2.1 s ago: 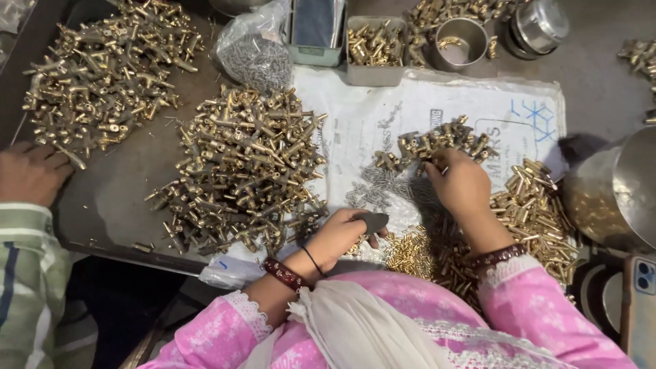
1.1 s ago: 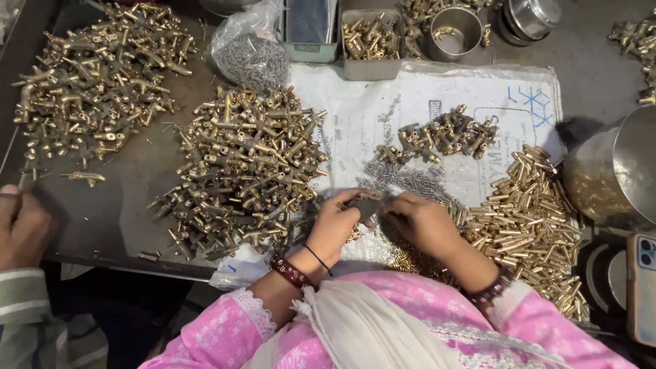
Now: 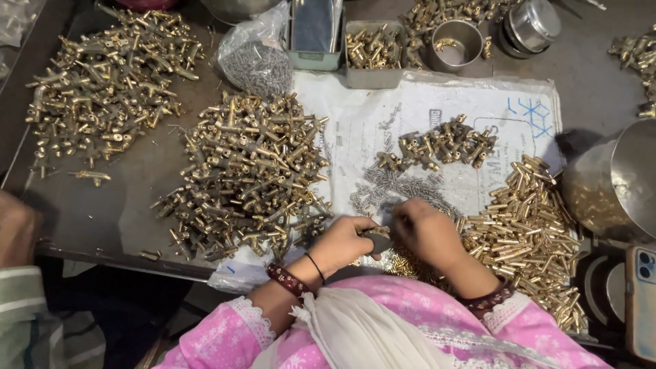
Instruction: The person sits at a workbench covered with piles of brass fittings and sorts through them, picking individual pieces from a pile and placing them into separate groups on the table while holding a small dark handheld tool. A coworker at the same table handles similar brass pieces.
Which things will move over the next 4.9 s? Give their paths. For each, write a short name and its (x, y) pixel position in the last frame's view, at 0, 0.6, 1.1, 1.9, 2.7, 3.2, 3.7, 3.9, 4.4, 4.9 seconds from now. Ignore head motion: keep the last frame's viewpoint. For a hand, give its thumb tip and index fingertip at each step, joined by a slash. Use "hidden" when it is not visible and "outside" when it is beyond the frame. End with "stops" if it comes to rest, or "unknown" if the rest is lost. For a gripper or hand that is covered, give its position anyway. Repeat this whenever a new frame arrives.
small dark flat tool: (377, 243) (380, 239) (382, 246) (375, 241) (259, 163) (407, 236) (402, 238) (405, 253) (417, 277) (405, 214)
brass valve fitting: (377, 231) (377, 227) (373, 234) (374, 229) (251, 152) (410, 223) (401, 223) (404, 236) (415, 257) (403, 236)
left hand: (380, 244)/(386, 237) (378, 241)/(386, 228) (380, 249)/(380, 233) (376, 241)/(381, 229) (254, 173)/(249, 142) (404, 235)/(415, 221) (397, 242)/(415, 228) (401, 254)/(422, 238) (408, 278)/(433, 266) (410, 217)/(420, 233)
right hand: (397, 228)/(398, 213) (394, 222)/(385, 215) (393, 239)/(385, 229) (501, 191)/(506, 176) (480, 197)/(488, 189) (457, 234)/(448, 222) (448, 241)/(437, 215) (455, 230)/(446, 214) (444, 253)/(435, 239) (465, 233)/(462, 221)

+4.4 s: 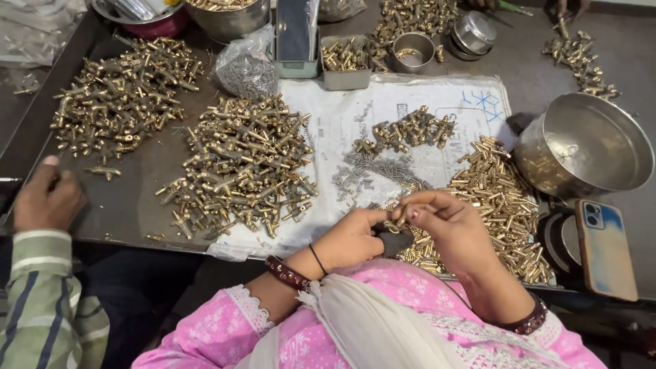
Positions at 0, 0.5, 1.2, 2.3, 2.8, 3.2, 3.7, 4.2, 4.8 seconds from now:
small dark flat tool: (394, 242) (379, 189) (373, 182) (369, 184) (366, 179) (377, 200) (372, 204) (366, 210) (381, 220)
brass valve fitting: (391, 224) (380, 209) (371, 203) (371, 204) (362, 201) hidden hidden hidden hidden
brass valve fitting: hidden hidden hidden hidden (458, 146) (403, 176) (372, 189) (362, 198) (377, 207)
left hand: (386, 244)/(407, 230) (384, 191)/(394, 205) (368, 184)/(382, 201) (370, 186)/(386, 195) (369, 182)/(369, 200) (372, 200)/(392, 188) (366, 204)/(381, 200) (370, 210)/(378, 201) (382, 221)/(395, 215)
right hand: (412, 213)/(404, 203) (433, 201)/(429, 191) (404, 193)/(402, 184) (385, 197)/(388, 189) (452, 160)/(464, 140) (430, 175)/(429, 151) (435, 195)/(431, 187) (430, 183)/(436, 176) (398, 203)/(396, 197)

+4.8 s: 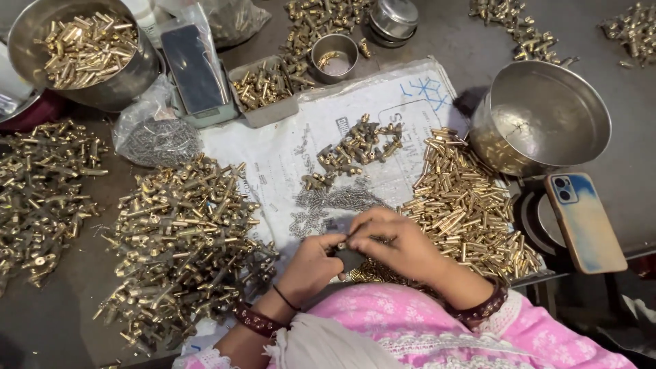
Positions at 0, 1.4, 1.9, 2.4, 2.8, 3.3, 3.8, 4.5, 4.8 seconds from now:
small dark flat tool: (348, 259) (355, 253) (322, 225) (306, 214) (317, 224) (325, 222) (324, 227) (318, 236) (319, 232)
brass valve fitting: (340, 246) (348, 238) (325, 245) (319, 236) (327, 247) (331, 247) hidden hidden hidden
brass valve fitting: hidden hidden hidden hidden hidden hidden (391, 137) (314, 224) (312, 221)
left hand: (350, 260)/(362, 247) (346, 260)/(359, 244) (324, 225)/(339, 241) (313, 213)/(330, 229) (318, 225)/(334, 232) (324, 230)/(338, 236) (329, 221)/(339, 241) (318, 238)/(324, 228) (313, 237)/(320, 217)
right hand: (359, 243)/(356, 238) (352, 231)/(335, 216) (373, 175)/(368, 168) (363, 188)/(355, 182) (333, 248)/(329, 241) (332, 241)/(334, 232) (394, 135)/(396, 129) (362, 200)/(357, 192) (364, 232)/(356, 221)

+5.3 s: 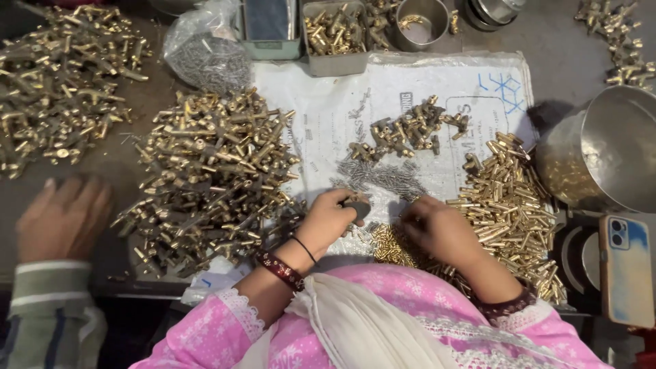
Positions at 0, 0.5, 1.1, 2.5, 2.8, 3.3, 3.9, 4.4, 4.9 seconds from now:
small dark flat tool: (358, 209) (376, 241) (373, 226) (379, 232) (315, 196) (311, 196) (342, 197) (288, 154) (242, 128)
brass valve fitting: (356, 198) (370, 228) (370, 212) (377, 255) (325, 220) (323, 223) (348, 225) hidden hidden
left hand: (357, 210)/(367, 202) (375, 243)/(380, 227) (377, 223)/(389, 214) (390, 244)/(397, 244) (325, 195)/(342, 200) (311, 196)/(334, 206) (340, 202)/(356, 207) (288, 159)/(296, 157) (242, 122)/(203, 82)
right hand: (409, 235)/(407, 222) (390, 231)/(388, 222) (505, 153)/(510, 143) (392, 240)/(396, 235) (392, 205)/(388, 200) (375, 225)/(371, 218) (360, 223)/(360, 213) (381, 206)/(382, 200) (484, 160)/(489, 151)

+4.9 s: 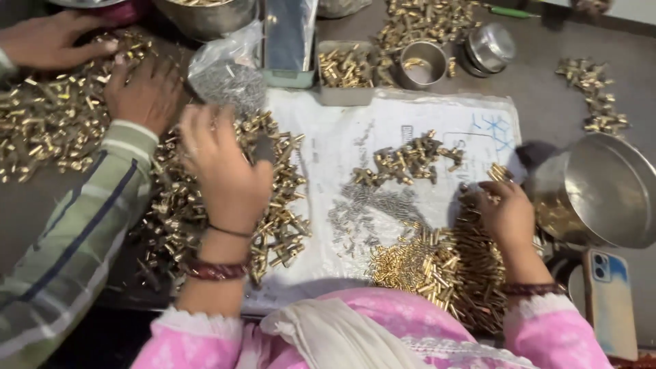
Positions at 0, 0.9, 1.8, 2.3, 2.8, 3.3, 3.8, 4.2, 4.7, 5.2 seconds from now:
small dark flat tool: (263, 151) (357, 219) (375, 262) (373, 241) (365, 237) (373, 252) (382, 258) (373, 238) (360, 225) (352, 200)
brass valve fitting: hidden (352, 205) (367, 248) (370, 228) (361, 224) (366, 239) (383, 241) (369, 262) (363, 252) (359, 223)
left hand: (264, 145)/(233, 107) (351, 222)/(360, 211) (373, 265)/(385, 250) (371, 244)/(389, 232) (367, 237)/(377, 228) (369, 257)/(378, 236) (376, 259)/(392, 240) (376, 241)/(382, 254) (361, 227)/(377, 250) (355, 194)/(371, 225)
right hand: (481, 191)/(485, 183) (376, 239)/(373, 229) (391, 251)/(388, 245) (487, 189)/(486, 181) (482, 197)/(476, 187) (469, 181)/(469, 176) (396, 227)/(394, 220) (390, 245)/(385, 234) (409, 228)/(409, 221) (402, 226)/(399, 216)

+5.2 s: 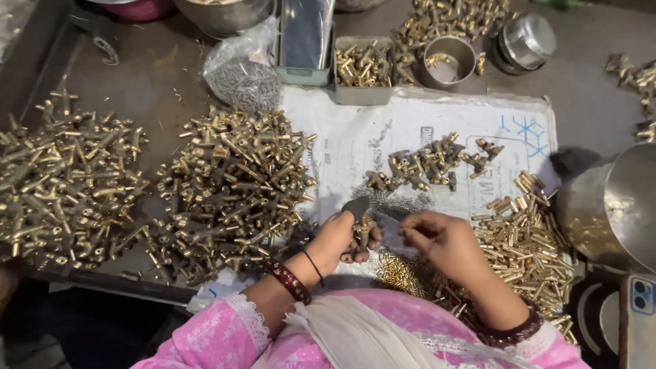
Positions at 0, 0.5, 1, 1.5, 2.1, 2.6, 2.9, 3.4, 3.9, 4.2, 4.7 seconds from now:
small dark flat tool: (356, 208) (363, 214) (374, 229) (362, 216) (380, 250) (367, 249) (364, 242) (366, 263) (358, 270) (348, 264) (345, 259)
brass valve fitting: (362, 232) (367, 237) (370, 257) (360, 240) hidden hidden hidden hidden hidden hidden hidden
brass valve fitting: hidden hidden hidden (471, 168) (369, 235) (362, 236) (360, 230) (357, 244) (354, 257) (344, 252) (339, 248)
pile of small steel springs: (390, 203) (390, 203) (390, 203) (390, 203) (390, 203) (390, 203) (390, 203) (409, 206) (452, 223) (462, 201) (465, 204)
left hand: (360, 202)/(374, 235) (361, 221)/(377, 230) (369, 237)/(381, 248) (366, 214)/(374, 238) (375, 253)/(387, 237) (365, 251)/(379, 240) (359, 247)/(377, 240) (364, 264)/(366, 262) (352, 271)/(359, 256) (342, 266)/(356, 259) (346, 261)/(356, 258)
right hand: (407, 237)/(405, 226) (381, 239)/(381, 228) (383, 259)/(387, 253) (468, 177)/(470, 157) (410, 225)/(408, 199) (399, 194)/(399, 183) (358, 176)/(357, 157) (341, 211)/(343, 198) (411, 274)/(413, 255) (473, 234)/(470, 214) (462, 273)/(477, 249)

